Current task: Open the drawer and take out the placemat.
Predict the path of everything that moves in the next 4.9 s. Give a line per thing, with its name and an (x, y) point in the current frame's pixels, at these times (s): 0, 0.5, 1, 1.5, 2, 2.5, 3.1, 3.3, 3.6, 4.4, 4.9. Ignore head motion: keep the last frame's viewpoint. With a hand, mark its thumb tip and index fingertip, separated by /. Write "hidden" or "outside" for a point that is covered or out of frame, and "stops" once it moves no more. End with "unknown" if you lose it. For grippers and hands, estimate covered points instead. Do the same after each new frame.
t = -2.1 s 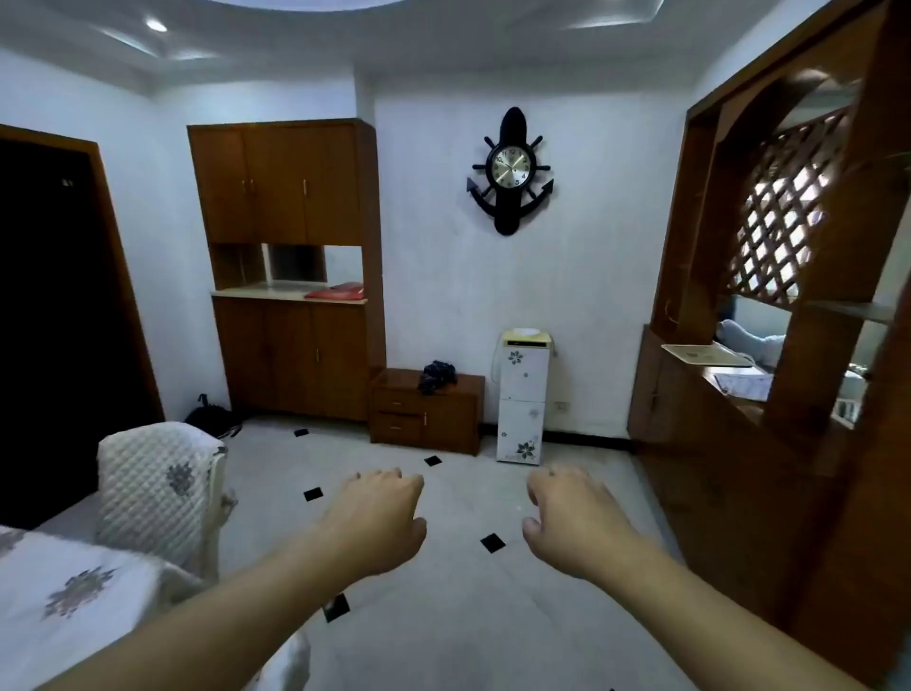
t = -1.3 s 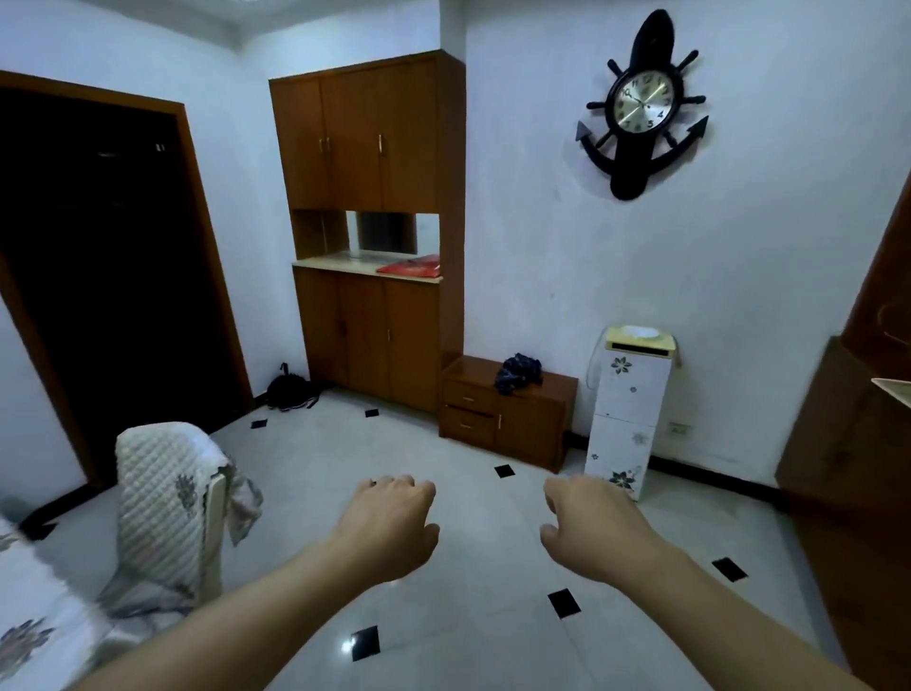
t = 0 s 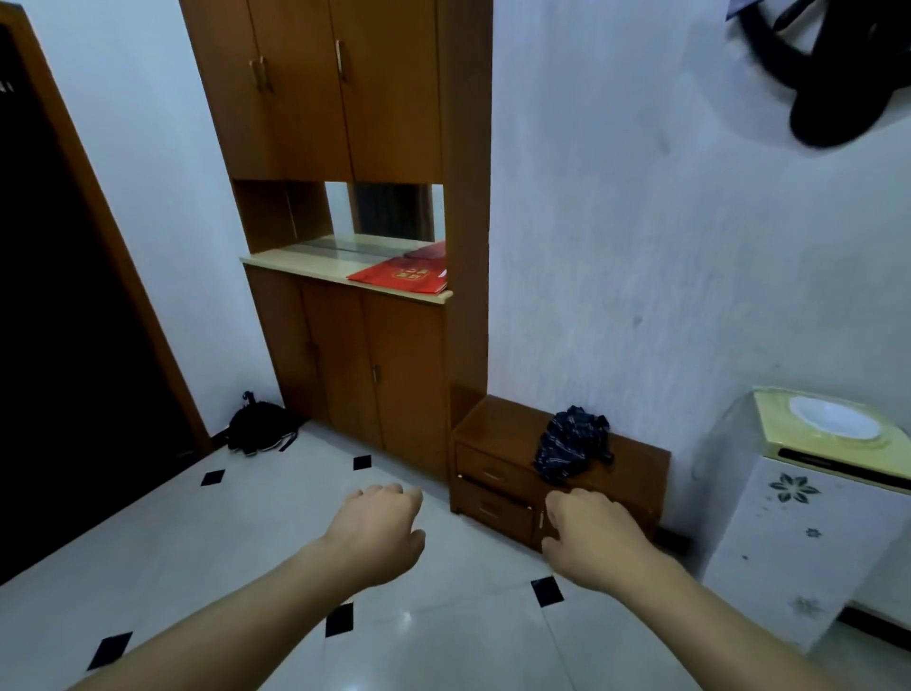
small wooden drawer: (494, 476) (494, 476) (494, 476) (494, 476) (493, 460) (489, 449) (485, 406) stops
left hand: (421, 523)/(407, 513) (435, 383)/(431, 379) (477, 388)/(477, 386) (483, 450)/(485, 445) (481, 476)/(488, 471) (465, 496)/(472, 493) (468, 488)/(469, 489) (467, 466)/(465, 463) (468, 475)/(456, 471) (462, 472)/(455, 464) (462, 454)/(462, 454)
right hand: (541, 534)/(555, 529) (499, 393)/(506, 391) (511, 394)/(516, 391) (498, 447)/(501, 449) (495, 476)/(496, 472) (484, 503)/(487, 496) (477, 492)/(477, 495) (498, 471)/(499, 475) (491, 485)/(504, 497) (493, 497)/(497, 503) (496, 490)/(500, 510)

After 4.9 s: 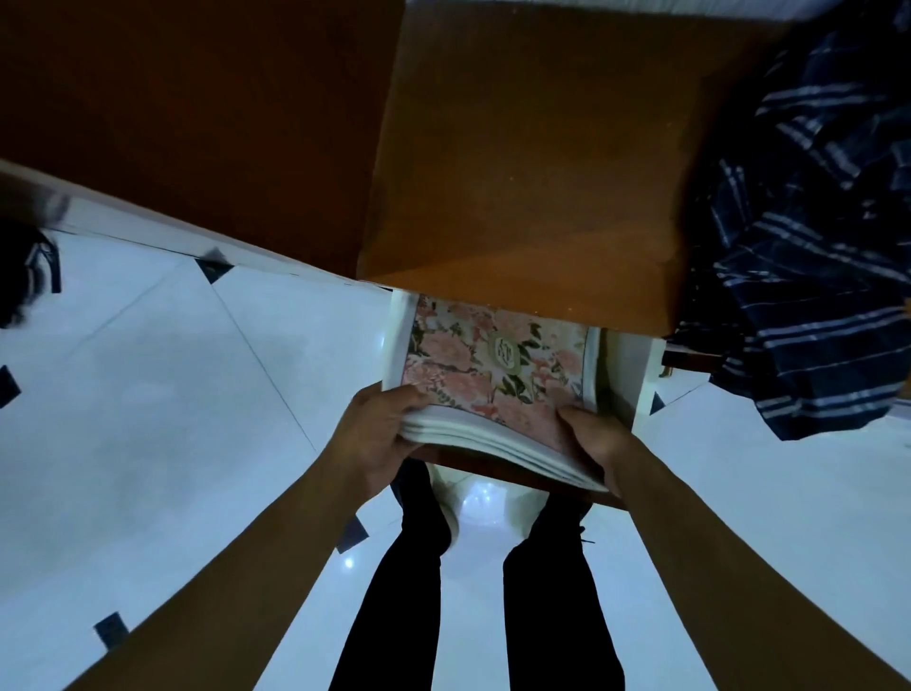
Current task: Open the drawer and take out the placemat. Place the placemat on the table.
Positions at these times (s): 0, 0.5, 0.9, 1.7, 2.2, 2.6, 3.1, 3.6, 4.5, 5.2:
pink floral placemat: (503, 368) (503, 386) (494, 539) hidden hidden hidden hidden hidden outside outside
left hand: (429, 400)/(432, 404) (417, 387)/(405, 402) (386, 479)/(367, 492) unknown
right hand: (553, 400)/(566, 425) (583, 422)/(590, 435) (623, 525)/(627, 554) unknown

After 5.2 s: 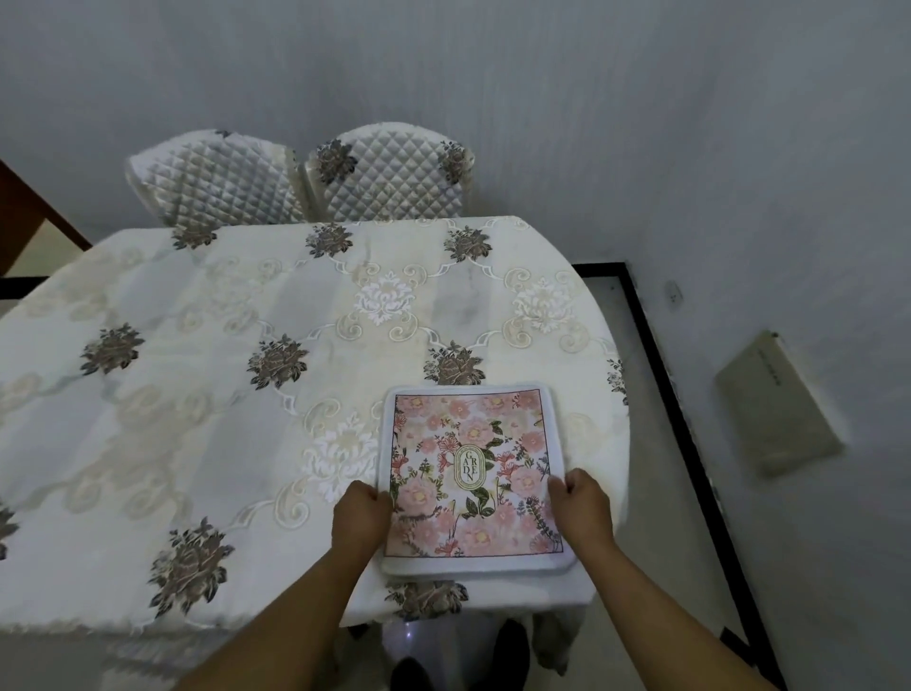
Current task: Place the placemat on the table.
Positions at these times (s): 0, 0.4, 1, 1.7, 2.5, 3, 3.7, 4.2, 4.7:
pink floral placemat: (471, 470) (487, 452) (681, 405) (690, 258) (585, 130) (494, 103) (395, 141) (405, 214) (409, 263)
left hand: (382, 495)/(376, 508) (386, 441)/(385, 452) (551, 400)/(556, 419) (597, 278)/(602, 286) (547, 162)/(556, 164) (479, 139)/(488, 139) (446, 156)/(453, 153) (476, 198)/(479, 194) (465, 234)/(466, 229)
right hand: (556, 480)/(565, 500) (591, 458)/(597, 486) (831, 425)/(832, 457) (796, 248)/(795, 272) (633, 100)/(644, 111) (524, 65)/(538, 72) (371, 94)/(386, 92) (339, 176)/(345, 174) (345, 248)/(347, 245)

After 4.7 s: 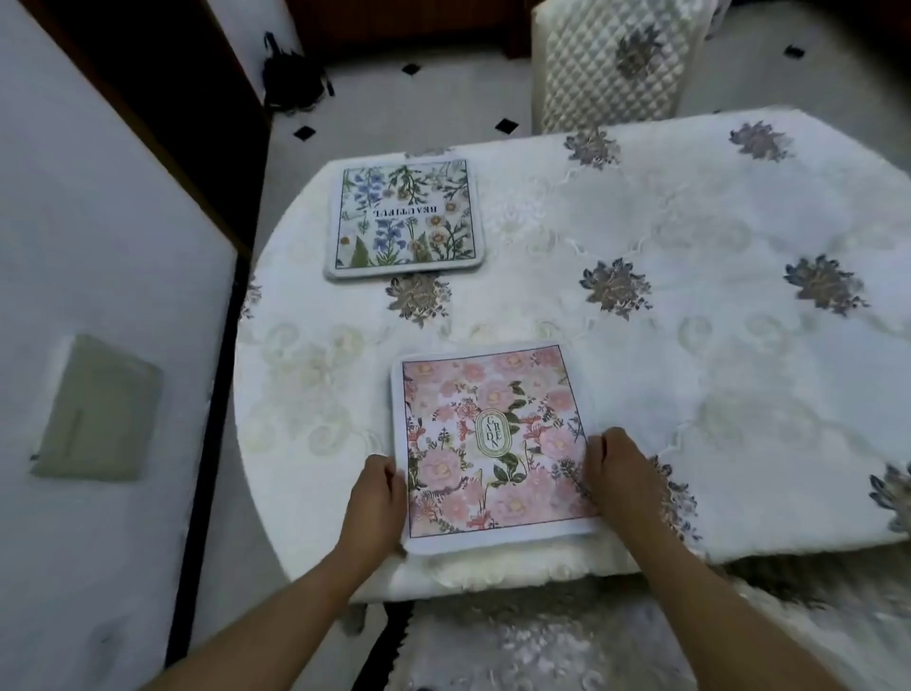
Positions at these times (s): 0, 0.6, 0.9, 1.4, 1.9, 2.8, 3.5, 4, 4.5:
left hand: (397, 469)/(395, 482) (470, 500)/(452, 462) (457, 513)/(439, 470) (470, 365)/(455, 338) (427, 394)/(407, 369) (260, 480)/(259, 452) (10, 362)/(15, 353) (75, 245)/(78, 241) (212, 132)/(216, 129)
right hand: (598, 434)/(601, 453) (492, 500)/(492, 458) (528, 507)/(533, 459) (479, 373)/(480, 342) (552, 381)/(561, 351) (386, 448)/(402, 454) (188, 356)/(205, 357) (227, 245)/(226, 249) (293, 220)/(288, 225)

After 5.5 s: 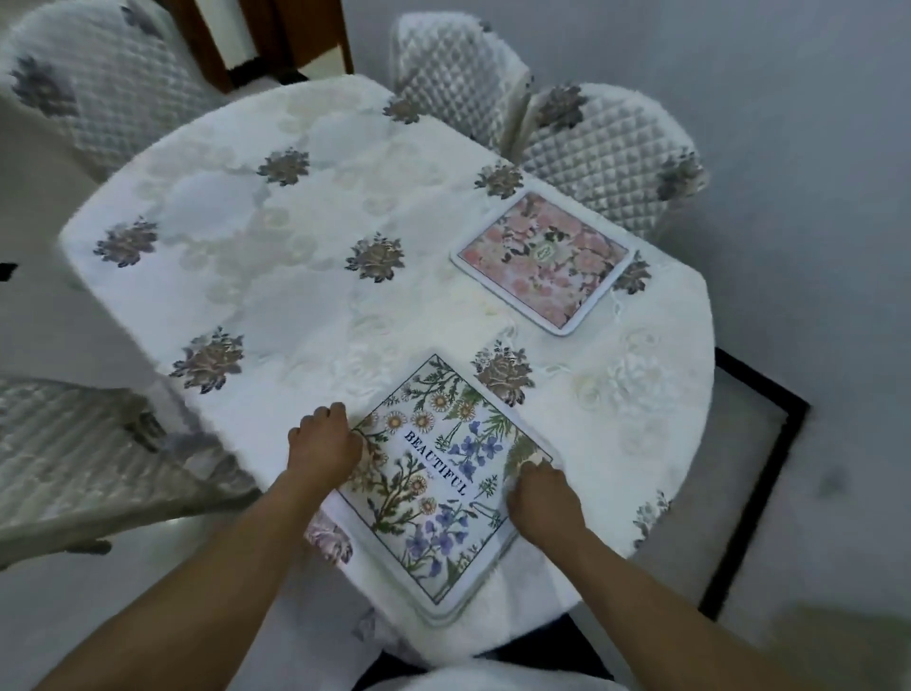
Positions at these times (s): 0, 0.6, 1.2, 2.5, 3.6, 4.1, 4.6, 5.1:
blue wildflower and daisy placemat: (436, 470) (435, 467) (443, 485) (117, 353) (31, 269) (165, 261) (198, 279) (198, 279)
left hand: (349, 441)/(335, 428) (341, 427)/(344, 431) (346, 460)/(347, 469) outside outside (87, 219)/(84, 228) (132, 274)/(148, 253) (125, 276)/(149, 253)
right hand: (517, 481)/(521, 481) (511, 507)/(509, 521) (507, 520)/(522, 525) (198, 346)/(195, 377) (66, 288)/(64, 313) (209, 279)/(198, 290) (160, 275)/(192, 267) (165, 302)/(209, 296)

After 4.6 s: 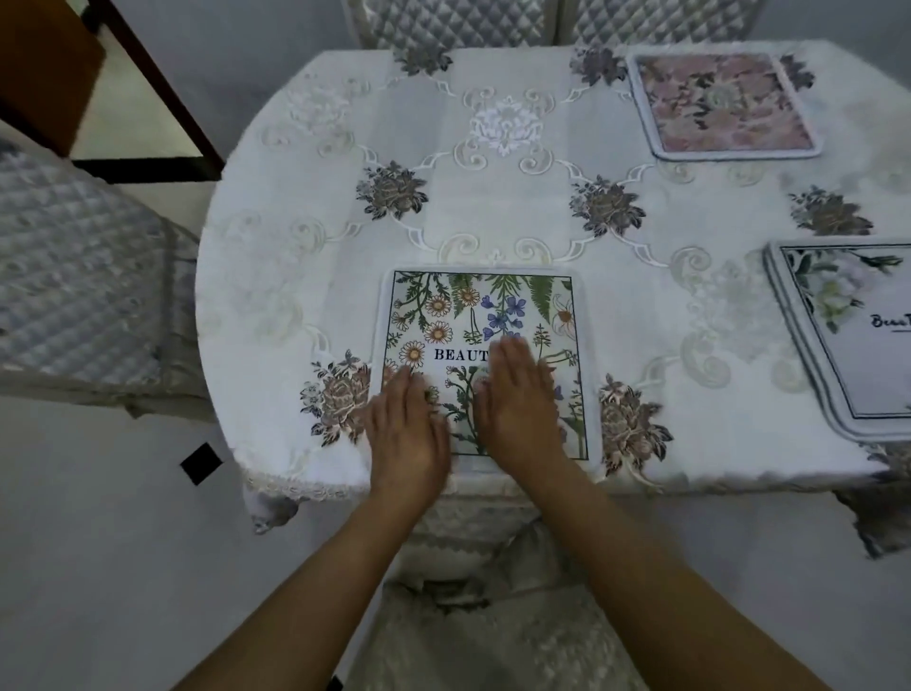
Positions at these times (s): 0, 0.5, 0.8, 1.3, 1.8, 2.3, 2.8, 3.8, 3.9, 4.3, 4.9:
white placemat with script lettering and corner flowers: (868, 331) (868, 331) (868, 331) (868, 331) (868, 331) (868, 331) (868, 331) (868, 331) (868, 331) (861, 342) (903, 339)
left hand: (437, 414)/(417, 378) (420, 425)/(403, 381) (425, 356)/(403, 321) (434, 292)/(428, 262) (420, 398)/(405, 351) (500, 436)/(483, 421) outside (854, 342)/(826, 331) (851, 336)/(817, 332) (853, 334)/(833, 340) (896, 321)/outside
right hand: (484, 382)/(499, 346) (517, 407)/(537, 364) (509, 358)/(522, 320) (507, 294)/(518, 260) (533, 402)/(552, 360) (733, 488)/(755, 485) outside outside outside outside outside

